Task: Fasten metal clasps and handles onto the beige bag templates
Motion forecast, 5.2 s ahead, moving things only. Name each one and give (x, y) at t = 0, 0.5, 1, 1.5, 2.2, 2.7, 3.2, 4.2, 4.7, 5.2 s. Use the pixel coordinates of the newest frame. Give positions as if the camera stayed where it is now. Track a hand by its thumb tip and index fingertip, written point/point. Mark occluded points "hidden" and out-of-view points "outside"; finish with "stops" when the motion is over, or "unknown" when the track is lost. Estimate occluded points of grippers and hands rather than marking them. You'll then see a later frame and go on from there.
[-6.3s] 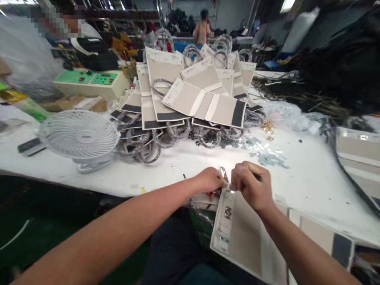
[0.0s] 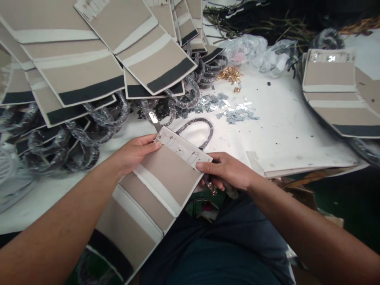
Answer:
beige and burgundy bag template with handles: (142, 206) (140, 218) (140, 230) (122, 253) (141, 233) (142, 224) (142, 221) (143, 223) (143, 222) (142, 225)
grey wrapped hand tool: (229, 189) (224, 200) (229, 237) (221, 218) (211, 199) (211, 190) hidden hidden (242, 155) (197, 166)
small silver metal plate: hidden hidden hidden hidden hidden hidden hidden (234, 122) (206, 150) (187, 179)
left hand: (165, 143)/(167, 138) (158, 149)/(165, 142) (161, 161)/(165, 146) (168, 182)/(172, 183) (188, 205)/(187, 181) (189, 195)/(189, 174) (187, 192)/(190, 172) (189, 198)/(189, 173) (189, 200)/(188, 175) (185, 192)/(186, 175)
right hand: (196, 164)/(197, 173) (192, 167)/(198, 178) (193, 195)/(198, 206) (192, 253)/(198, 262) (201, 195)/(196, 181) (203, 186)/(197, 170) (202, 186)/(193, 170) (236, 121)/(236, 122) (209, 150)/(213, 153) (190, 177)/(190, 179)

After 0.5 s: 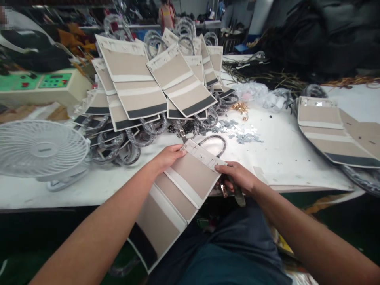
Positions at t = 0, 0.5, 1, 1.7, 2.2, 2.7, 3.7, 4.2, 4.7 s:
beige and burgundy bag template with handles: (172, 202) (170, 212) (158, 226) (168, 217) (170, 210) (171, 206) (170, 209) stops
grey wrapped hand tool: (237, 194) (241, 223) (234, 210) (226, 196) (225, 191) hidden hidden (251, 164) (216, 169)
small silver metal plate: hidden hidden hidden hidden hidden hidden (243, 142) (223, 158) (208, 179)
left hand: (190, 153)/(191, 150) (191, 162)/(191, 153) (193, 179)/(196, 180) (207, 198)/(207, 180) (208, 192)/(209, 176) (206, 190)/(210, 174) (207, 195)/(208, 175) (208, 196)/(208, 177) (206, 189)/(207, 175)
right hand: (215, 167)/(216, 178) (215, 187)/(216, 200) (214, 226)/(215, 246) (218, 191)/(213, 182) (219, 187)/(214, 175) (218, 186)/(211, 173) (245, 141)/(245, 142) (226, 158)/(228, 161) (211, 177)/(209, 180)

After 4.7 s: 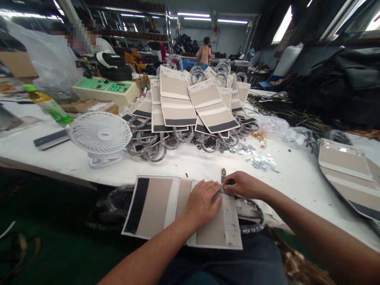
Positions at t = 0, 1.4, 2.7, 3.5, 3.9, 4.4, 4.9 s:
grey wrapped hand tool: (233, 183) (252, 183) hidden hidden hidden (260, 178) (242, 203)
small silver metal plate: hidden hidden hidden hidden hidden (234, 164) (228, 208)
left hand: (220, 198)/(223, 186) (220, 195)/(223, 185) (222, 190)/(225, 189) stops
right hand: (227, 188)/(224, 191) (241, 181)/(236, 176) (228, 191)/(227, 194) (234, 151)/(233, 151) (235, 153)/(235, 151) (235, 165)/(235, 166) (230, 208)/(230, 209)

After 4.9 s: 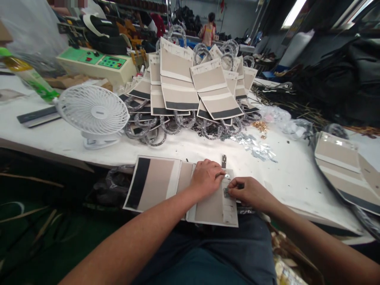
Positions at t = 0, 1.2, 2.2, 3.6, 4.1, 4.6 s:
grey wrapped hand tool: (240, 188) (251, 169) (242, 168) (255, 160) (236, 165) (243, 167)
left hand: (222, 176)/(225, 176) (222, 176)/(225, 176) (221, 172)/(217, 169) (221, 170)/(216, 171) (220, 170)/(215, 172) (227, 201)/(226, 180)
right hand: (229, 192)/(229, 193) (267, 145)/(265, 158) (234, 155)/(237, 170) (242, 151)/(247, 163) (231, 154)/(236, 166) (234, 156)/(240, 167)

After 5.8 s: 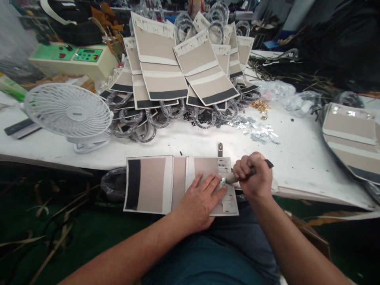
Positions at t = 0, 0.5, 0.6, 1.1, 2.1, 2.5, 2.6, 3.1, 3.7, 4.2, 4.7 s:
beige and burgundy bag template with handles: (179, 185) (178, 185) (178, 185) (178, 187) (159, 201) (194, 228) (209, 242) hidden (222, 222) (216, 216) (223, 212)
grey wrapped hand tool: (248, 172) (234, 179) (235, 175) (230, 180) (360, 225) (379, 186) outside hidden (269, 166) (252, 176) (253, 185)
left hand: (215, 216)/(226, 188) (213, 215)/(226, 190) (213, 216)/(225, 191) (213, 216)/(223, 191) (189, 185)/(196, 160) (128, 217)/(179, 173) (118, 222)/(187, 184) unknown
right hand: (250, 156)/(254, 169) (221, 169)/(227, 182) (222, 165)/(227, 180) (216, 172)/(224, 184) (330, 202)/(307, 209) (362, 170)/(293, 128) unknown

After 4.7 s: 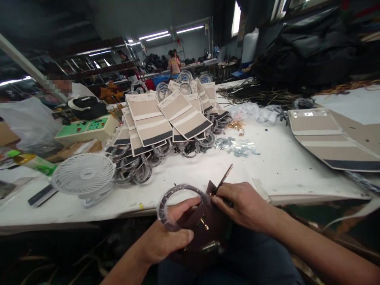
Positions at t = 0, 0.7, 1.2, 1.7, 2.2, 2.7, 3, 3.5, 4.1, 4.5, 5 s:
beige and burgundy bag template with handles: (202, 234) (209, 249) (209, 251) (203, 229) (208, 209) (209, 199) (209, 197) (209, 196) (210, 202) (196, 205) (203, 221)
grey wrapped hand tool: (229, 203) (241, 216) (244, 224) (251, 223) (247, 212) (245, 193) (247, 185) (248, 178) (250, 169) stops
left hand: (196, 234)/(205, 201) (204, 249)/(211, 213) (205, 250)/(211, 220) (191, 203)/(204, 191) (192, 177)/(191, 165) (230, 200)/(227, 185) (226, 194)/(226, 184) (223, 192)/(225, 185) (192, 172)/(180, 163) (175, 196)/(185, 174) (193, 211)/(205, 190)
right hand: (215, 199)/(219, 205) (221, 213)/(227, 223) (224, 214)/(230, 229) (226, 192)/(238, 216) (227, 177)/(234, 191) (223, 168)/(228, 178) (223, 164)/(231, 176) (228, 159)/(227, 151) (220, 169)/(216, 171) (209, 178)/(207, 181) (213, 187)/(212, 187)

